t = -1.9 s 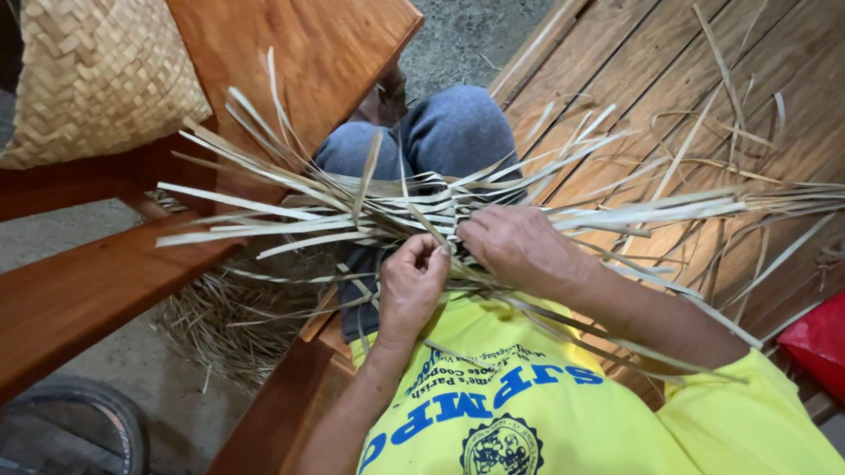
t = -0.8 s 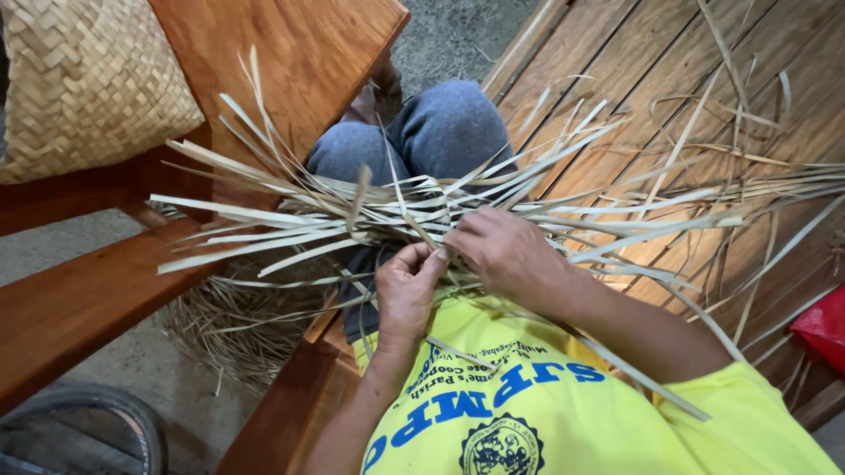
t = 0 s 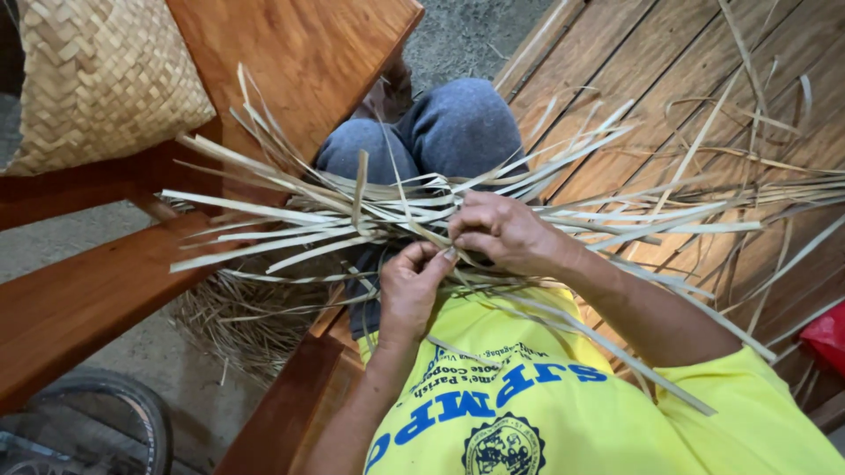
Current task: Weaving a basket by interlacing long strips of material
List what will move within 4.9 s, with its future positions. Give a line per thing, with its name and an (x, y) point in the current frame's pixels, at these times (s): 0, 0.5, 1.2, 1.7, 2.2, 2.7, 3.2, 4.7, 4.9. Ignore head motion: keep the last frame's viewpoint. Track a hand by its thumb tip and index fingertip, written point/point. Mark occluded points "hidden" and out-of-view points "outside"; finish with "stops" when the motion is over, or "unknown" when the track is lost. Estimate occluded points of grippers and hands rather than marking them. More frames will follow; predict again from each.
left hand: (453, 252)/(451, 251) (382, 200)/(387, 199) (359, 347)/(323, 300) (440, 260)/(421, 270) (441, 267)/(439, 268) (430, 260)/(437, 263) (431, 259)/(429, 259) stops
right hand: (452, 244)/(456, 242) (451, 256)/(448, 254) (444, 256)/(448, 249) (445, 262)/(456, 251) (440, 259)/(455, 252) (453, 291)/(430, 270) (433, 263)/(421, 243) (436, 245)/(442, 244) (431, 248)/(438, 245)

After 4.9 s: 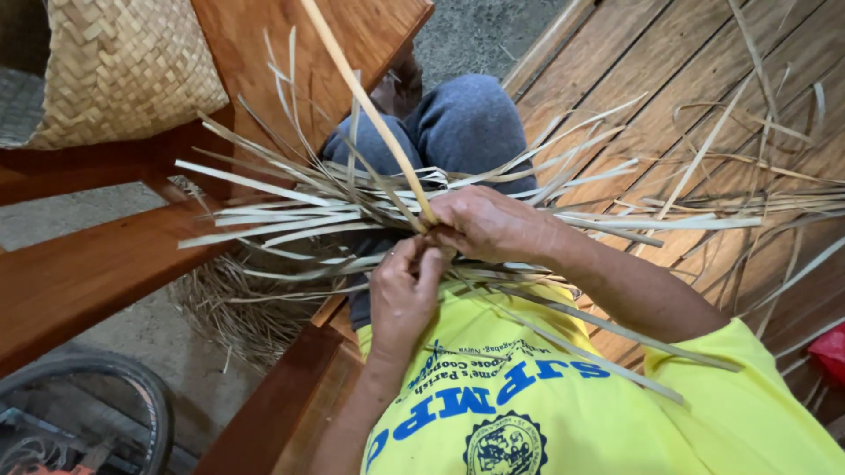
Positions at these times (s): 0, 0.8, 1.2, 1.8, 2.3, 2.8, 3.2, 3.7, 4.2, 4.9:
left hand: (432, 252)/(434, 245) (437, 241)/(445, 237) (434, 241)/(442, 236) (442, 243)/(445, 242) (433, 241)/(437, 245) (439, 240)/(436, 242) (437, 239)/(434, 225) (154, 285)/(121, 281) (439, 249)/(424, 240) (437, 249)/(439, 253)
right hand: (431, 238)/(439, 235) (469, 265)/(447, 251) (433, 233)/(436, 227) (452, 241)/(465, 243) (451, 274)/(454, 263) (447, 235)/(456, 230) (445, 233)/(434, 232) (447, 231)/(446, 236) (437, 247)/(446, 237) (450, 235)/(464, 232)

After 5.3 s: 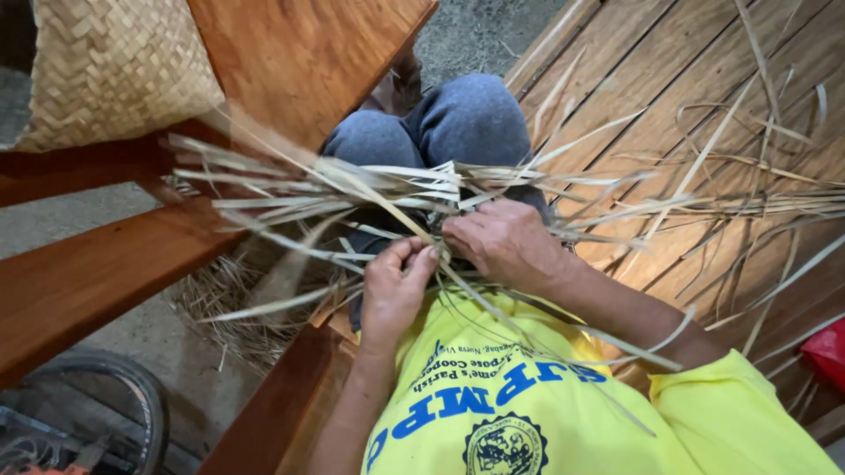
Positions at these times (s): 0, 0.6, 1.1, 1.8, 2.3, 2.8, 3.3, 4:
partly woven bundle of pale leaf strips: (446, 210) (441, 212) (435, 210) (433, 215) (439, 214) (429, 215) (442, 213) (439, 210)
right hand: (443, 239)/(455, 236) (522, 244)/(463, 223) (433, 249)/(424, 241) (430, 243)/(427, 240) (462, 270)/(446, 261) (420, 238)/(415, 233) (446, 250)/(463, 252) (441, 241)/(436, 232)

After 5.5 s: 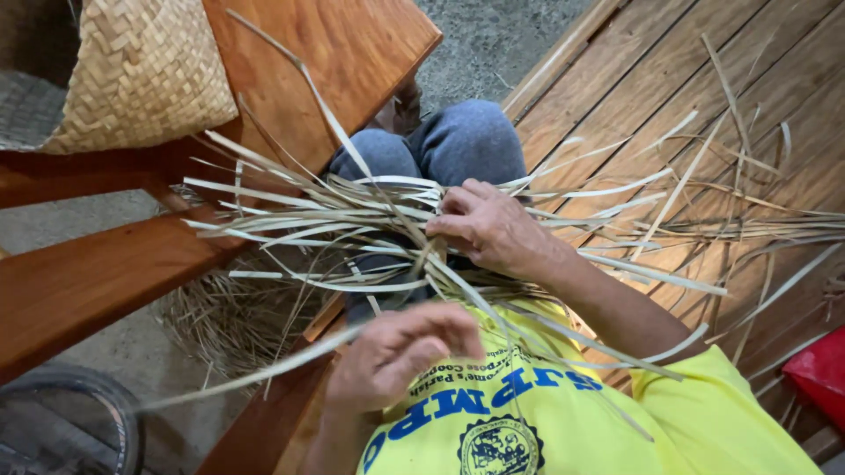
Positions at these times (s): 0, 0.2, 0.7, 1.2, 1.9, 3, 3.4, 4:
left hand: (448, 336)/(476, 325) (421, 257)/(415, 256) (422, 250)/(428, 250) (426, 255)/(428, 256) (428, 248)/(431, 243) (440, 248)/(440, 240) (430, 242)/(415, 235) (416, 279)/(427, 261)
right hand: (439, 239)/(426, 230) (434, 239)/(427, 234) (439, 266)/(420, 255) (431, 261)/(435, 248) (464, 270)/(448, 263) (433, 244)/(442, 239) (434, 242)/(428, 240) (437, 247)/(436, 244)

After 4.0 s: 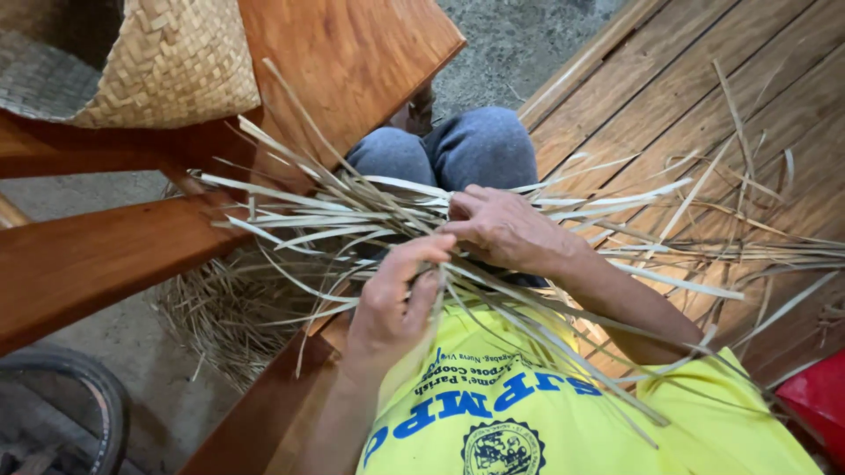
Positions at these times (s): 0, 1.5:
left hand: (433, 272)/(444, 256) (440, 252)/(443, 258)
right hand: (450, 245)/(449, 242) (457, 261)/(434, 264)

